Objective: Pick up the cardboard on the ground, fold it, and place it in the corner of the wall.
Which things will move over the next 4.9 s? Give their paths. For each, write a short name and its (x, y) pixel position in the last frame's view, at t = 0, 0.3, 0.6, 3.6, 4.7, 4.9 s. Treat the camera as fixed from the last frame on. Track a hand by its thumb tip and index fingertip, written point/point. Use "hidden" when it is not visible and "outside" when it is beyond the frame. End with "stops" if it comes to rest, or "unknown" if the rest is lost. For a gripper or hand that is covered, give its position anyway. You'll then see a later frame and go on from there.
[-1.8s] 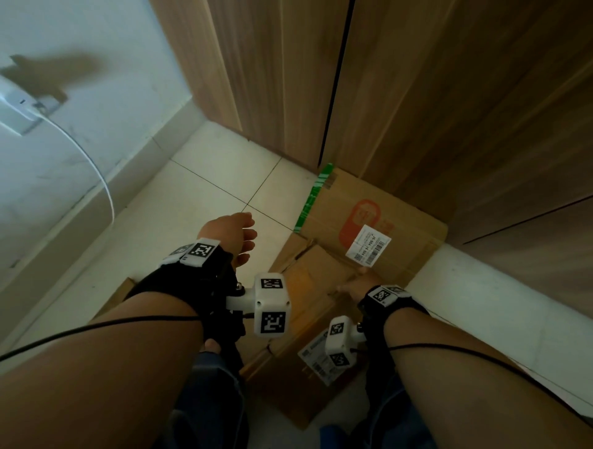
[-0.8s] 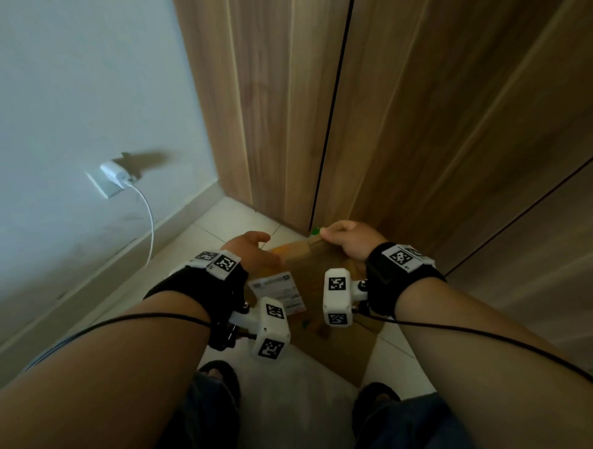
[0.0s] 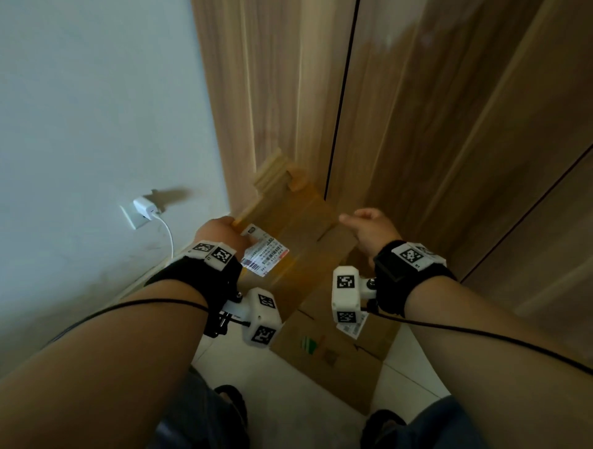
cardboard with orange tape: (287, 236) (297, 214) (294, 221) (301, 227) (288, 226) (270, 214)
left hand: (252, 234)/(242, 233) (257, 218)/(247, 224) (264, 229)/(258, 228) (252, 232)/(259, 227) (280, 258)/(279, 244) (265, 245)/(263, 233)
right hand: (337, 215)/(350, 213) (321, 242)/(347, 232) (319, 241)/(355, 223) (330, 208)/(341, 221) (313, 205)/(314, 225) (306, 211)/(326, 211)

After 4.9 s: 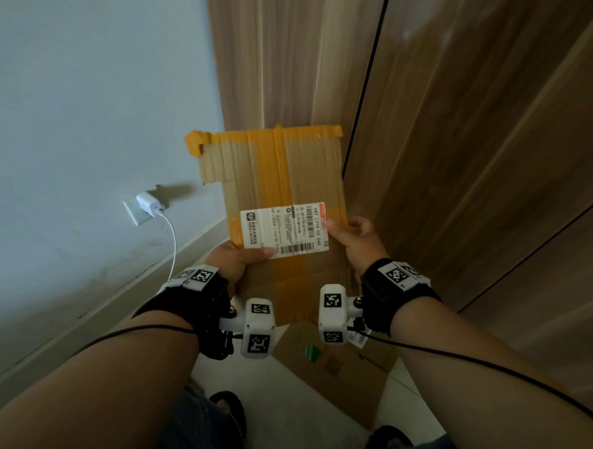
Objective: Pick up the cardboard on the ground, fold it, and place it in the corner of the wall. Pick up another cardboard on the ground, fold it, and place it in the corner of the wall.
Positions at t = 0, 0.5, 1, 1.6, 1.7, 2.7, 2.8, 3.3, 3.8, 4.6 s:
cardboard with orange tape: (283, 222) (252, 207) (247, 229) (248, 261) (248, 263) (242, 258) stops
cardboard with green tape: (341, 366) (341, 366) (341, 366) (341, 366) (341, 366) (341, 366) (341, 366) (341, 366) (341, 366) (298, 290)
left hand: (275, 255)/(273, 241) (240, 220)/(236, 217) (231, 246)/(229, 239) (231, 272)/(220, 272) (230, 278)/(222, 279) (232, 276)/(229, 279) (238, 274)/(235, 278) (248, 277)/(245, 280) (247, 281)/(244, 283) (248, 283)/(244, 285)
right hand: (321, 220)/(341, 219) (302, 245)/(301, 239) (288, 253)/(289, 256) (276, 279)/(278, 278) (272, 280)/(278, 282) (286, 279)/(295, 271) (297, 277)/(305, 267) (335, 289)/(350, 276) (321, 295)/(325, 267) (296, 257)/(293, 251)

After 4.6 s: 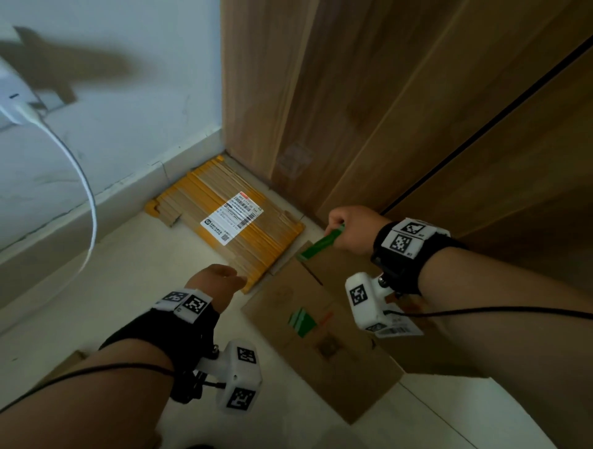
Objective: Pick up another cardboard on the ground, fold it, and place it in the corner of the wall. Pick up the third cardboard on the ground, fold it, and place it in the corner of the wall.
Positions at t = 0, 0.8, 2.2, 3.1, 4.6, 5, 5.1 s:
cardboard with green tape: (347, 319) (296, 255) (219, 229) (216, 224) (199, 220) stops
left hand: (245, 275)/(235, 272) (233, 266)/(179, 253) (199, 223)/(212, 239) (204, 247)/(193, 232) (181, 272)/(173, 263) (119, 303)/(114, 295) (93, 329)/(86, 321)
right hand: (337, 242)/(338, 234) (339, 148)/(351, 124) (235, 222)/(244, 210) (270, 264)/(283, 273) (273, 257)/(292, 245) (212, 279)/(221, 273) (196, 289)/(203, 281)

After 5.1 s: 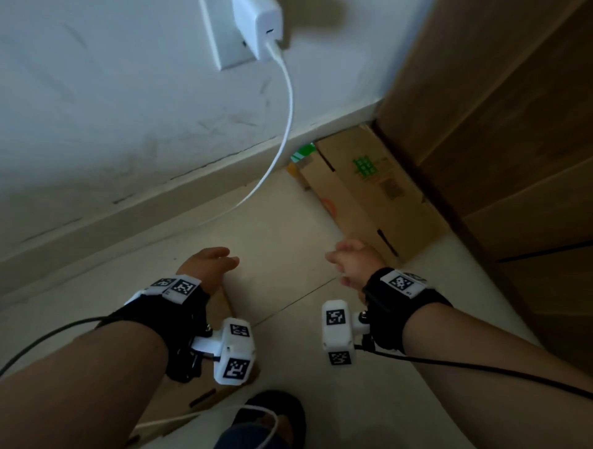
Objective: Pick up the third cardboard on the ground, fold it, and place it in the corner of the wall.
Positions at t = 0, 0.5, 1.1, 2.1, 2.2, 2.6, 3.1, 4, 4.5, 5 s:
cardboard with black printed text: (195, 375) (169, 354) (211, 326) (325, 269) (347, 260) (427, 184) (386, 204) (387, 176) (418, 188) (436, 192)
left hand: (238, 258)/(231, 250) (121, 347)/(129, 351) (152, 317)/(144, 324) (234, 253)/(245, 252) (244, 245)/(254, 249) (298, 218)/(285, 215) (374, 237)/(367, 219) (366, 223)/(355, 204) (312, 200)/(343, 218) (293, 207)/(329, 224)
right hand: (325, 256)/(331, 250) (261, 299)/(271, 284) (270, 295)/(284, 284) (395, 248)/(391, 237) (423, 241)/(419, 230) (538, 215)/(496, 224) (477, 243)/(434, 246) (468, 230)/(467, 185) unknown

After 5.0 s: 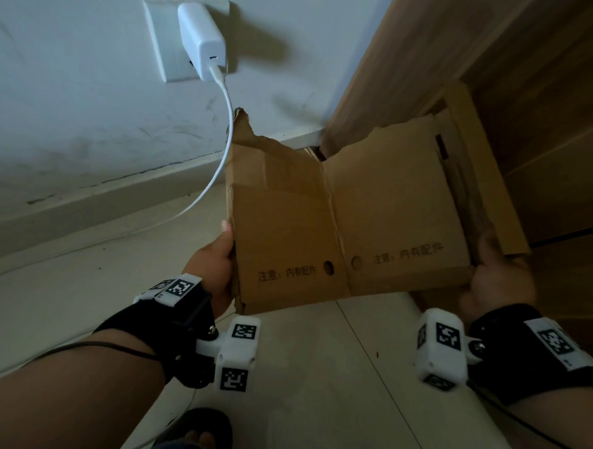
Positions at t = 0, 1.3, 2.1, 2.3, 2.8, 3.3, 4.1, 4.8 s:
cardboard with black printed text: (352, 213) (335, 197) (320, 208) (322, 205) (313, 204) (347, 192) (332, 197) (319, 193)
left hand: (229, 219)/(264, 237) (323, 243)/(261, 218) (304, 241)/(239, 207) (303, 237)/(237, 202) (302, 242)/(238, 198) (313, 226)/(268, 202) (319, 224)/(300, 216) (295, 230)/(274, 214)
right hand: (481, 240)/(475, 239) (403, 221)/(379, 220) (424, 254)/(383, 213) (422, 224)/(386, 208) (386, 237)/(373, 226) (397, 230)/(403, 218) (345, 252)/(365, 243) (323, 248)/(324, 251)

